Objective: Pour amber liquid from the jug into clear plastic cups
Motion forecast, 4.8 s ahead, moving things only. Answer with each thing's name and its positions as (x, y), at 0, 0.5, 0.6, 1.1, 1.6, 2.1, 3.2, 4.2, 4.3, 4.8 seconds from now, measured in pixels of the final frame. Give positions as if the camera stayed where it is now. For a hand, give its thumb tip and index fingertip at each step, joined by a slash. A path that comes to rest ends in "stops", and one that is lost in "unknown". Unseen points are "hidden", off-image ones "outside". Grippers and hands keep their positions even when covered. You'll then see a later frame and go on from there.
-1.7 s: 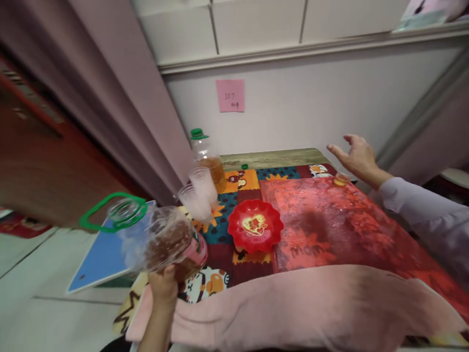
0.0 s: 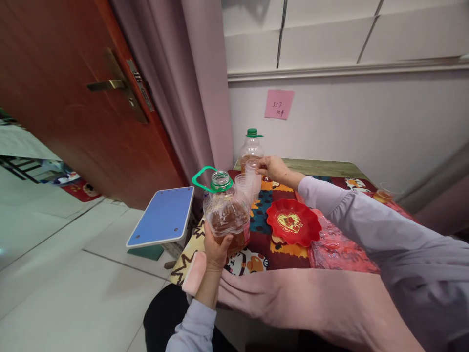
open plastic jug with green handle: (227, 215) (226, 216) (227, 216) (227, 215) (224, 213) (223, 213) (229, 212) (262, 217) (261, 220) (260, 221)
clear plastic cup: (253, 170) (254, 170) (254, 168) (282, 182) (290, 212) stops
left hand: (231, 233)/(215, 216) (231, 233)/(215, 216) (231, 233)/(215, 216) (230, 233)/(215, 216) (231, 231)/(215, 216) (229, 231)/(214, 217) (243, 230)/(220, 208) (269, 239)/(242, 199) (268, 241)/(243, 201) (259, 240)/(240, 204)
right hand: (257, 171)/(256, 173) (262, 170)/(257, 172) (261, 169)/(258, 171) (291, 183)/(290, 184) (299, 219)/(293, 215) (288, 216)/(297, 198) (276, 220)/(281, 199) (267, 239)/(258, 218) (266, 241)/(257, 222) (273, 241)/(257, 221)

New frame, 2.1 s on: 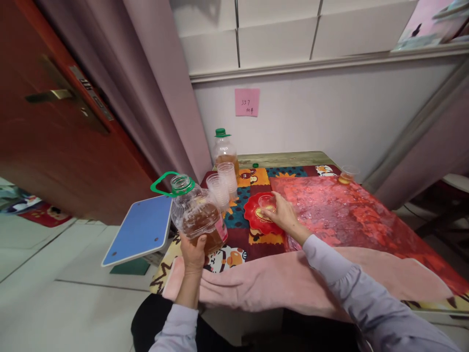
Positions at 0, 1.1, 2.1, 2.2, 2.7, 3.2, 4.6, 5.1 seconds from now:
open plastic jug with green handle: (198, 217) (202, 216) (232, 216) (231, 218) (231, 220) (228, 223) (236, 217) (236, 217)
left hand: (204, 234)/(190, 223) (216, 231)/(193, 213) (239, 235)/(212, 201) (239, 237)/(214, 203) (232, 238)/(211, 206) (226, 240)/(210, 208) (231, 231)/(220, 202) (231, 231)/(221, 201)
right hand: (263, 210)/(270, 192) (245, 216)/(251, 195) (234, 236)/(230, 217) (233, 237)/(229, 221) (238, 236)/(229, 220) (225, 240)/(221, 231) (233, 234)/(227, 225) (233, 232)/(228, 224)

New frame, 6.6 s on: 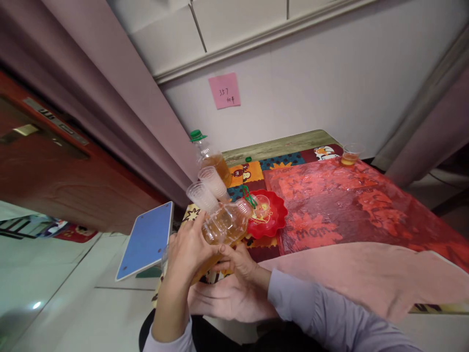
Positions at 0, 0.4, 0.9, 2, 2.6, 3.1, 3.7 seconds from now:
left hand: (217, 243)/(206, 215) (219, 243)/(207, 216) (218, 243)/(206, 214) (218, 244)/(205, 213) (216, 243)/(206, 216) (216, 244)/(207, 216) (221, 244)/(194, 214)
right hand: (218, 246)/(216, 235) (218, 246)/(215, 236) (218, 247)/(215, 237) (218, 247)/(216, 236) (218, 248)/(214, 238) (218, 247)/(214, 237) (212, 254)/(221, 231)

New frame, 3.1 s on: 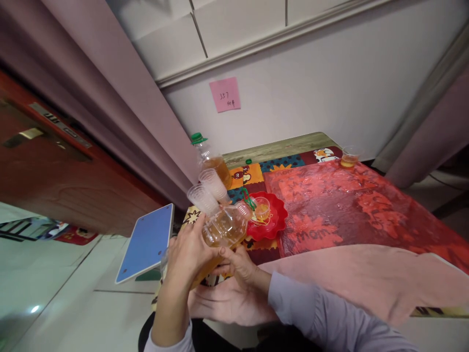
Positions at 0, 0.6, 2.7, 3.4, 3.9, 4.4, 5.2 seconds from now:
open plastic jug with green handle: (223, 231) (216, 227) (188, 242) hidden hidden (189, 247) (194, 242)
clear plastic cup: (261, 209) (261, 209) (292, 182) (331, 149) (329, 156) (332, 161) (332, 161)
left hand: (217, 246)/(207, 218) (222, 246)/(195, 217) (202, 254)/(189, 245) unknown
right hand: (218, 250)/(215, 240) (212, 256)/(221, 233) (287, 181)/(296, 170) (325, 148)/(335, 141) (325, 156)/(333, 151) (312, 144)/(319, 134) (203, 201)/(205, 202)

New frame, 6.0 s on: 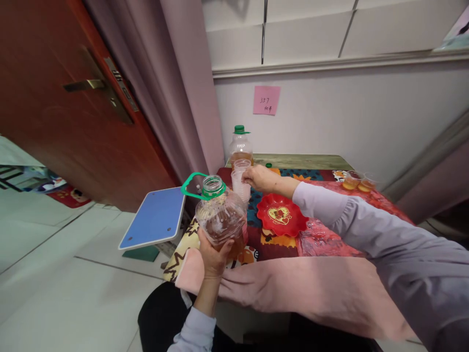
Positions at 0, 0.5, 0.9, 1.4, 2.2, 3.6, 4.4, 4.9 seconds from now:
open plastic jug with green handle: (221, 220) (221, 221) (221, 221) (219, 218) (223, 217) (245, 219) (247, 217) (249, 215)
clear plastic cup: (240, 180) (240, 165) (279, 197) (281, 207) stops
left hand: (232, 238)/(208, 222) (232, 238)/(207, 222) (231, 237)/(208, 222) (232, 235)/(209, 223) (236, 230)/(211, 217) (244, 232)/(228, 206) (245, 230)/(230, 204) (247, 226)/(234, 203)
right hand: (245, 181)/(243, 185) (244, 172)/(246, 173) (285, 200)/(286, 202) (287, 210)/(285, 202) (241, 238)/(244, 212) (255, 228)/(244, 224) (255, 226)/(245, 224) (257, 225)/(244, 224)

